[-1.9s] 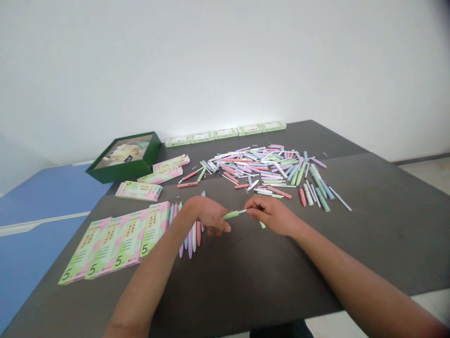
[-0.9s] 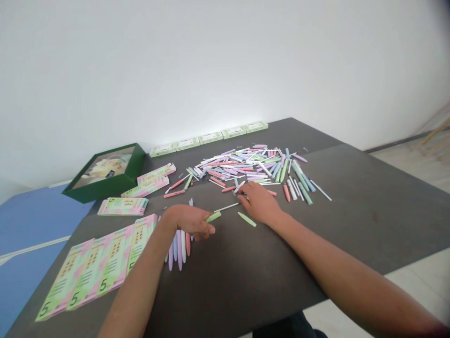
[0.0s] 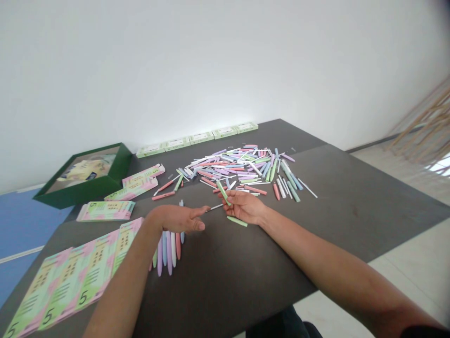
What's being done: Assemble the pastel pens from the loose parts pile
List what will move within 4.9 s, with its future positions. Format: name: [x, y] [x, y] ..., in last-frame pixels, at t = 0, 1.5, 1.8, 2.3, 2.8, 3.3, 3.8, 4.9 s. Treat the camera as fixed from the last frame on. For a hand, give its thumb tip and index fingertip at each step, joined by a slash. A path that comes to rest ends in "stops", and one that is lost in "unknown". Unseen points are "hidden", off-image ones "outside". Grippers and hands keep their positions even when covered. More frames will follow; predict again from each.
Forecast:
green pen barrel with clip: [223, 192] [237, 191] [246, 182] [246, 182] [245, 182] [216, 203] [208, 229] [211, 235]
left hand: [207, 228]/[208, 208] [215, 240]/[219, 225] [215, 241]/[220, 228] [213, 240]/[219, 230] [212, 240]/[217, 231] [204, 232]/[207, 221] [208, 246]/[207, 243] [212, 249]/[219, 228]
right hand: [227, 199]/[222, 196] [238, 195]/[239, 194] [247, 180]/[243, 179] [247, 180]/[240, 177] [246, 180]/[243, 178] [229, 208]/[216, 204] [207, 234]/[205, 228] [255, 213]/[252, 213]

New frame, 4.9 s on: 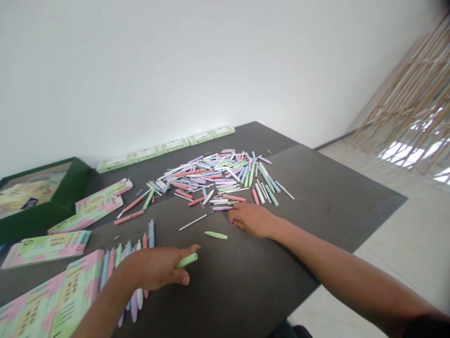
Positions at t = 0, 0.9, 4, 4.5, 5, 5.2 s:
green pen barrel with clip: [187, 260] [192, 262] [200, 265] stops
left hand: [186, 279]/[197, 248] [189, 283]/[198, 250] [194, 287]/[202, 255] [194, 288]/[202, 256] stops
right hand: [235, 225]/[233, 224] [242, 202]/[240, 202] [227, 224]/[225, 226] [228, 228]/[223, 229] [221, 249]/[221, 223] [220, 244]/[222, 227]

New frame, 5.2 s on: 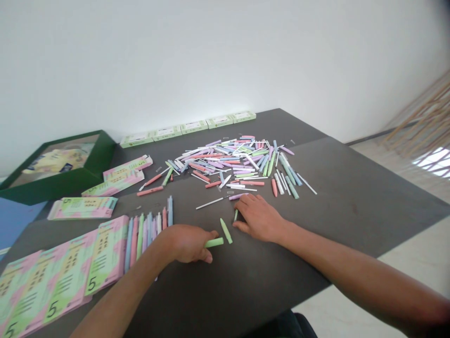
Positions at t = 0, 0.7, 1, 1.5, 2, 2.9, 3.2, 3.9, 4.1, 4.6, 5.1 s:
green pen barrel with clip: [214, 242] [212, 239] [209, 233] [206, 229] [200, 228] [179, 218] [177, 217] [185, 215] [185, 216] [183, 215] [180, 213]
white ink refill: [210, 203] [210, 203] [210, 203] [210, 203] [210, 203] [210, 203] [207, 201] [201, 201] [196, 205] [196, 208] [202, 201]
small metal pen spring: [236, 216] [228, 220] [225, 222] [217, 227] hidden hidden hidden hidden hidden hidden hidden
left hand: [209, 262]/[216, 238] [206, 259]/[215, 240] [206, 253]/[212, 236] [202, 253]/[205, 243] [196, 253]/[203, 243] [185, 240]/[190, 221] [183, 239]/[190, 226] [184, 239]/[195, 210] [184, 238]/[194, 218] [181, 239]/[182, 236] [180, 239]/[181, 234]
right hand: [234, 226]/[236, 211] [239, 216]/[231, 211] [240, 206]/[235, 201] [217, 225]/[221, 222] [215, 235]/[218, 209] [219, 200]/[217, 199] [216, 198]/[213, 195] [225, 190]/[213, 194] [218, 198]/[208, 199] [193, 218]/[181, 203] [222, 233]/[231, 224]

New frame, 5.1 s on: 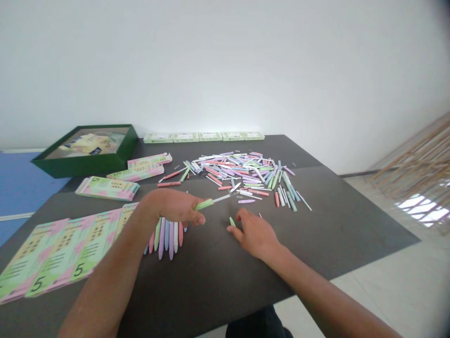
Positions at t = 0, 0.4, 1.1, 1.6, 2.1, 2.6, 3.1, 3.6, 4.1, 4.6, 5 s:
green pen barrel with clip: [205, 204] [201, 204] [202, 206] [204, 207] [205, 207] [207, 209] stops
green tapered pen front section: [233, 223] [244, 200] [254, 184] [238, 191] [228, 197] [230, 200] [230, 201] [230, 202] [224, 207] [230, 204] [228, 206]
left hand: [205, 223]/[201, 222] [202, 223]/[198, 223] [201, 223]/[202, 223] [201, 226]/[205, 223] [201, 227]/[203, 226] [202, 228]/[203, 227] [202, 229]/[206, 226] [203, 230]/[207, 228] [202, 229]/[204, 230] stops
right hand: [232, 228]/[240, 223] [242, 199]/[239, 196] [260, 182]/[262, 180] [244, 190]/[247, 187] [227, 198]/[232, 195] [228, 203]/[231, 199] [234, 209]/[230, 195] [229, 207]/[234, 207] [229, 205]/[235, 207] [229, 210]/[229, 204] [232, 209]/[234, 208]

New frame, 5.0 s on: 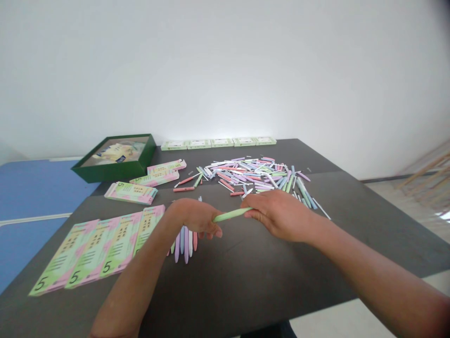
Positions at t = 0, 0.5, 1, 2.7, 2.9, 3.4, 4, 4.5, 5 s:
green pen barrel with clip: [223, 217] [214, 218] [224, 202] [259, 191] [256, 191] [256, 192] [245, 196] [209, 203] hidden
green tapered pen front section: [243, 211] [242, 206] [242, 203] [259, 213] [259, 213] [259, 215] [253, 218] [216, 226] hidden
right hand: [248, 215]/[249, 213] [226, 226]/[225, 223] [234, 208]/[228, 204] [263, 180]/[261, 195] [265, 179]/[257, 194] [259, 182]/[258, 196] [244, 193]/[242, 197] [206, 203]/[210, 198] [193, 218]/[196, 206]

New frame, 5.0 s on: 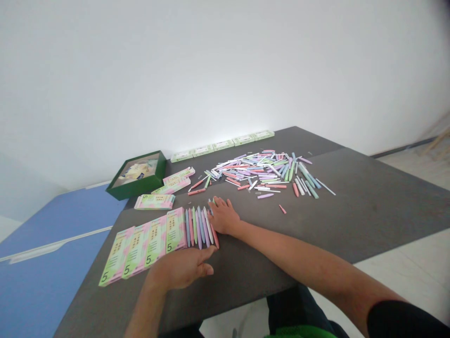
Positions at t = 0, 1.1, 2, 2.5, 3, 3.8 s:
green tapered pen front section: hidden [224, 219] [229, 209] stops
second green pen barrel: hidden hidden hidden hidden [256, 188] [244, 202]
left hand: [211, 269]/[216, 250] [206, 248]/[206, 230] [208, 249]/[208, 229] [210, 253]/[212, 233] [224, 241]/[225, 216] [246, 216]/[237, 193]
right hand: [208, 214]/[208, 203] [211, 239]/[207, 210] [272, 181]/[271, 180] [276, 183]/[271, 181] [257, 196]/[254, 192] [247, 212]/[243, 205]

